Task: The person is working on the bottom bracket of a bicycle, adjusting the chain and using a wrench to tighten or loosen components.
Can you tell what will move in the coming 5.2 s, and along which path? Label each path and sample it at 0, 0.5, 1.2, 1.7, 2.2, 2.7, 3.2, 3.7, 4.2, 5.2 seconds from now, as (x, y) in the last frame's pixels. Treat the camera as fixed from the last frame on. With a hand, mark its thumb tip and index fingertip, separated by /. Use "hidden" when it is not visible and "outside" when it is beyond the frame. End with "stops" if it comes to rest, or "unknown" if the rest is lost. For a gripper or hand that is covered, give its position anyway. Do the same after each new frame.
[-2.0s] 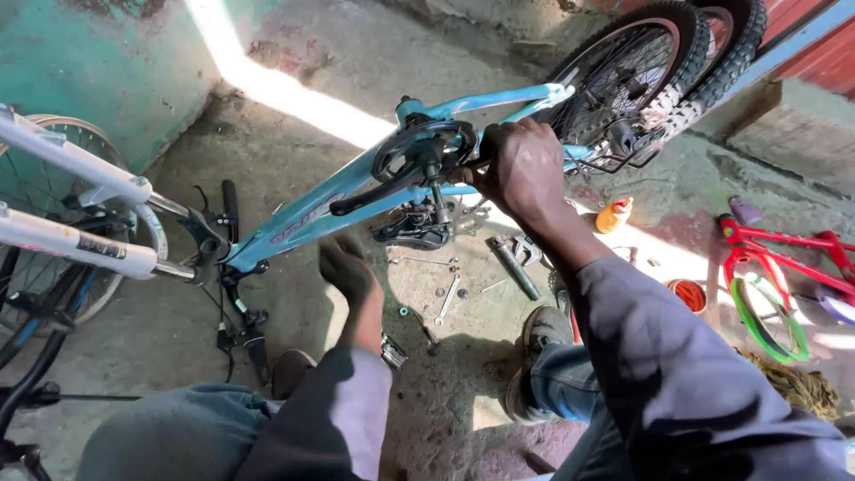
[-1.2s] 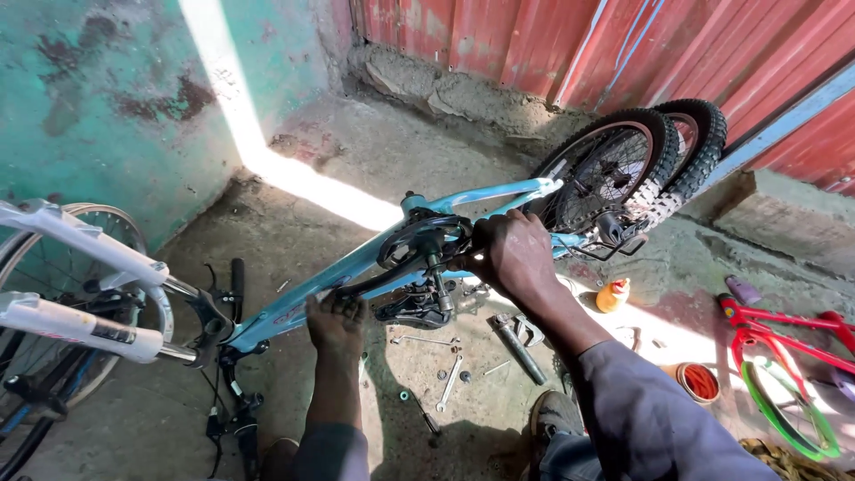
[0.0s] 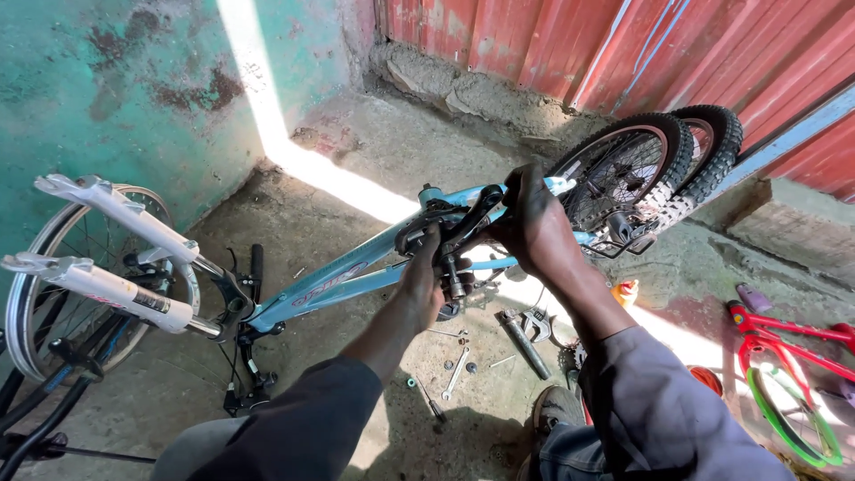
crank puller with black handle: (454, 274) (462, 274) (450, 274) (443, 264) (453, 265) (429, 260) (420, 266) (449, 266) (464, 270) (455, 268)
left hand: (432, 224)/(454, 248) (471, 234)/(465, 241) (433, 247)/(446, 262) (446, 248)/(461, 254) (452, 272)/(463, 269) (434, 257)/(439, 261) (434, 252)/(452, 272) (452, 269)/(465, 280) (462, 269)/(457, 278) (454, 256)/(463, 272)
right hand: (484, 230)/(509, 188) (505, 243)/(535, 208) (500, 237)/(502, 228) (428, 249)/(414, 204) (491, 272)/(491, 263) (462, 270)/(460, 277) (454, 272)/(459, 268) (470, 272)/(470, 274) (529, 232)/(523, 240) (450, 232)/(444, 228)

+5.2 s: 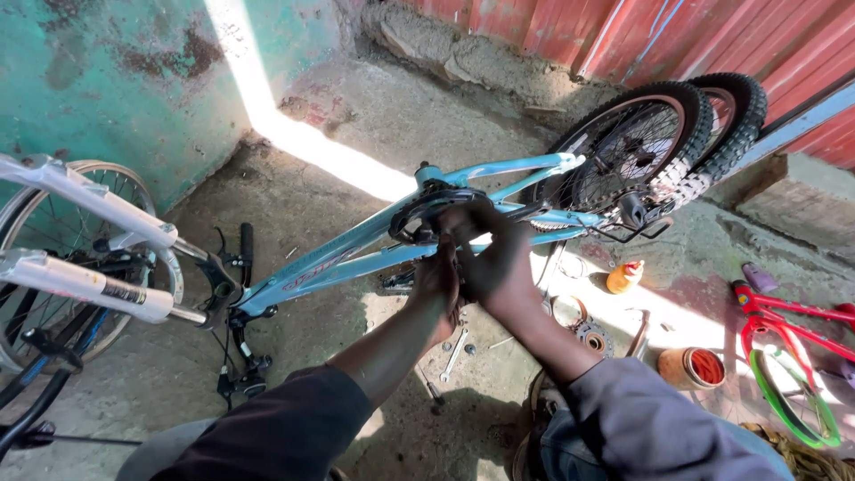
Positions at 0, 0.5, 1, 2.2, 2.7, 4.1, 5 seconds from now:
crank puller with black handle: (458, 261) (460, 269) (453, 256) (457, 237) (464, 252) (462, 247) (446, 241)
left hand: (457, 246)/(466, 263) (450, 241)/(460, 256) (442, 255)/(455, 262) (454, 241)/(445, 252) (457, 258)/(462, 259) (452, 251)/(457, 262) (454, 258)/(447, 265)
right hand: (454, 223)/(447, 218) (515, 248)/(486, 270) (427, 258)/(432, 229) (470, 252)/(461, 235) (518, 237)/(488, 267) (485, 211)/(466, 216) (453, 241)/(436, 267)

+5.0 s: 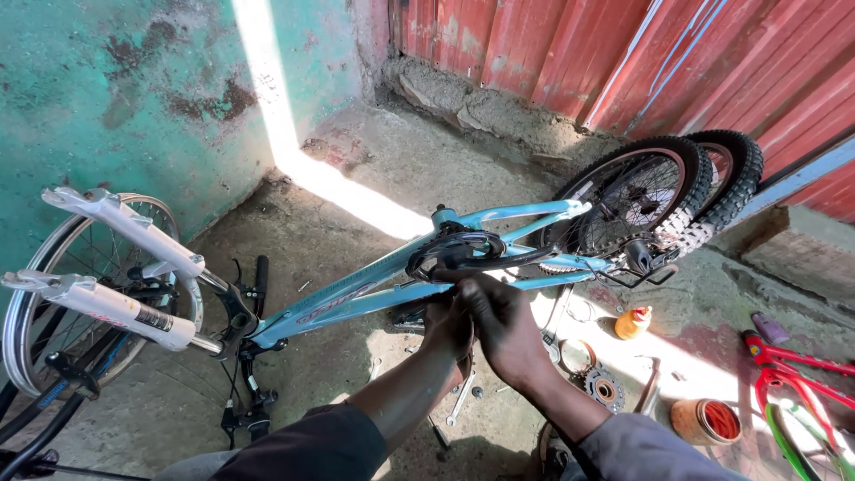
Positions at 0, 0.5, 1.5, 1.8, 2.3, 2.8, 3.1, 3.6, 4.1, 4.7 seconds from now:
black crankset with chainrings: (461, 253) (461, 253) (461, 253) (461, 253) (461, 253) (461, 253) (461, 253) (461, 253) (457, 239) (462, 228)
crank puller with black handle: (457, 278) (470, 302) (479, 278) (465, 297) (457, 296) (457, 300) (443, 316) (454, 321) (414, 256) (415, 243)
light blue bicycle frame with white fork: (361, 291) (361, 291) (361, 291) (361, 291) (361, 291) (361, 291) (361, 291) (361, 291) (336, 288) (390, 275)
left hand: (463, 293)/(457, 300) (459, 288)/(462, 295) (467, 294)/(459, 298) (460, 295)/(452, 298) (467, 306)/(462, 301) (447, 304)/(445, 290) (443, 292)/(442, 286) (449, 295)/(446, 296) (409, 249)/(398, 253) (415, 237)/(408, 249)
right hand: (463, 278)/(447, 301) (525, 278)/(495, 300) (503, 267)/(495, 264) (488, 281)/(467, 292) (483, 282)/(471, 288) (459, 287)/(451, 301) (454, 298)/(454, 306) (457, 333)/(465, 326) (528, 221)/(528, 222) (523, 208)/(526, 216)

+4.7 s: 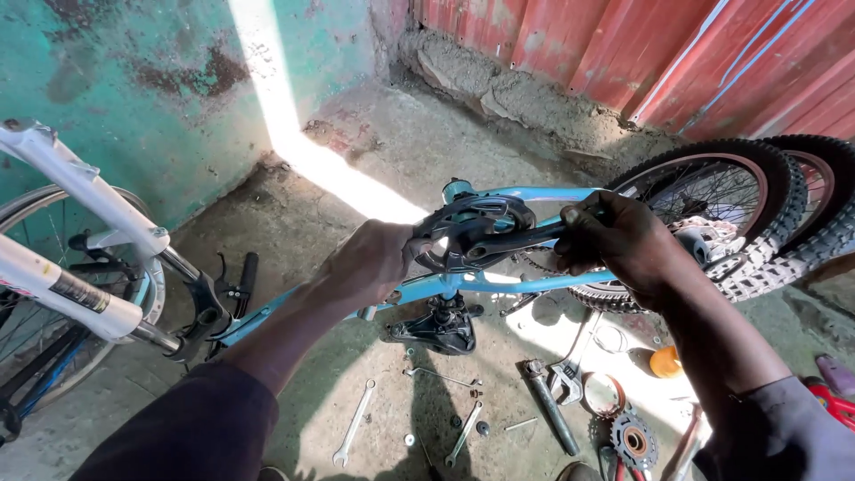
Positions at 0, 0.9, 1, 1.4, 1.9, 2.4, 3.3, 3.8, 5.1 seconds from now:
black crankset with chainrings: (481, 235) (473, 285) (473, 285) (473, 285) (469, 279) (474, 256) (467, 263) stops
crank puller with black handle: (418, 249) (435, 332) (459, 358) (472, 403) (497, 341) (501, 314) (482, 322) (477, 315) (472, 317)
light blue bicycle frame with white fork: (381, 291) (322, 327) (322, 327) (322, 327) (301, 333) (316, 312) (323, 316) stops
left hand: (419, 241)/(410, 256) (428, 306)/(433, 305) (435, 336)/(446, 337) (444, 379)/(454, 368) (421, 285)/(385, 244) (427, 255)/(418, 250) (362, 378)/(373, 351) (437, 286)/(449, 294) (482, 290)/(467, 298)
right hand: (565, 212)/(566, 223) (552, 326)/(572, 326) (514, 382)/(533, 364) (461, 437)/(469, 417) (504, 335)/(516, 339) (487, 298)/(498, 306) (494, 322)/(497, 353) (491, 340)/(486, 358) (465, 332)/(459, 340)

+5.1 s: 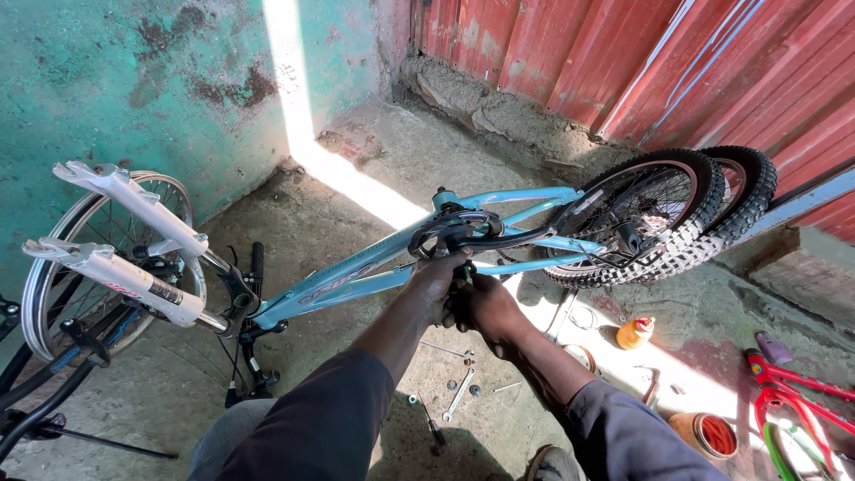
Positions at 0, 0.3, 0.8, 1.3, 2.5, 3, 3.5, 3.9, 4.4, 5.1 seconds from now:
crank puller with black handle: (465, 277) (462, 277) (464, 278) (465, 278) (465, 280) (465, 286) (463, 285) (466, 283) (462, 280) (442, 274)
left hand: (472, 258)/(461, 267) (468, 262)/(459, 271) (475, 260)/(465, 268) (475, 257)/(465, 262) (474, 254)/(462, 263) (469, 258)/(459, 260) (485, 252)/(457, 254) (482, 251)/(463, 257) (476, 246)/(456, 259) (405, 278)/(395, 278)
right hand: (461, 282)/(456, 290) (463, 281)/(458, 288) (460, 282)/(457, 288) (456, 281)/(454, 285) (453, 288)/(465, 302) (465, 296)/(476, 305) (463, 302)/(474, 305) (464, 301)/(472, 305) (453, 282)/(468, 277) (458, 266)/(458, 269)

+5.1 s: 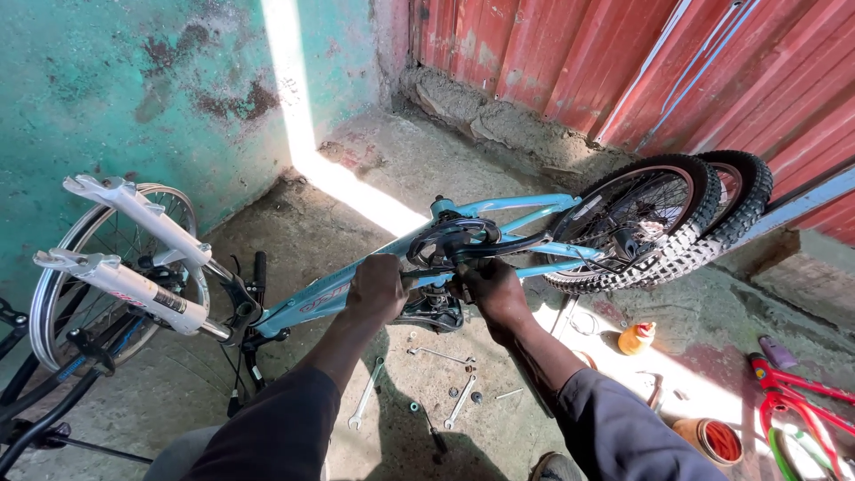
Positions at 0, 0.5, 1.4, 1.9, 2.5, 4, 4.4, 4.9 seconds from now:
crank puller with black handle: (445, 275) (450, 267) (469, 284) (452, 284) (439, 282) (457, 266) (464, 271) (450, 280)
left hand: (409, 280)/(399, 280) (411, 264)/(395, 249) (475, 289)/(478, 310) (415, 304)/(397, 304) (424, 298)/(408, 303) (439, 232)/(414, 240) (466, 206)/(480, 199) (416, 281)/(403, 287)
right hand: (461, 266)/(461, 270) (470, 268)/(471, 281) (539, 254)/(553, 249) (443, 317)/(442, 301) (481, 266)/(469, 267) (508, 235)/(517, 226) (460, 231)/(473, 186) (489, 219)/(503, 213)

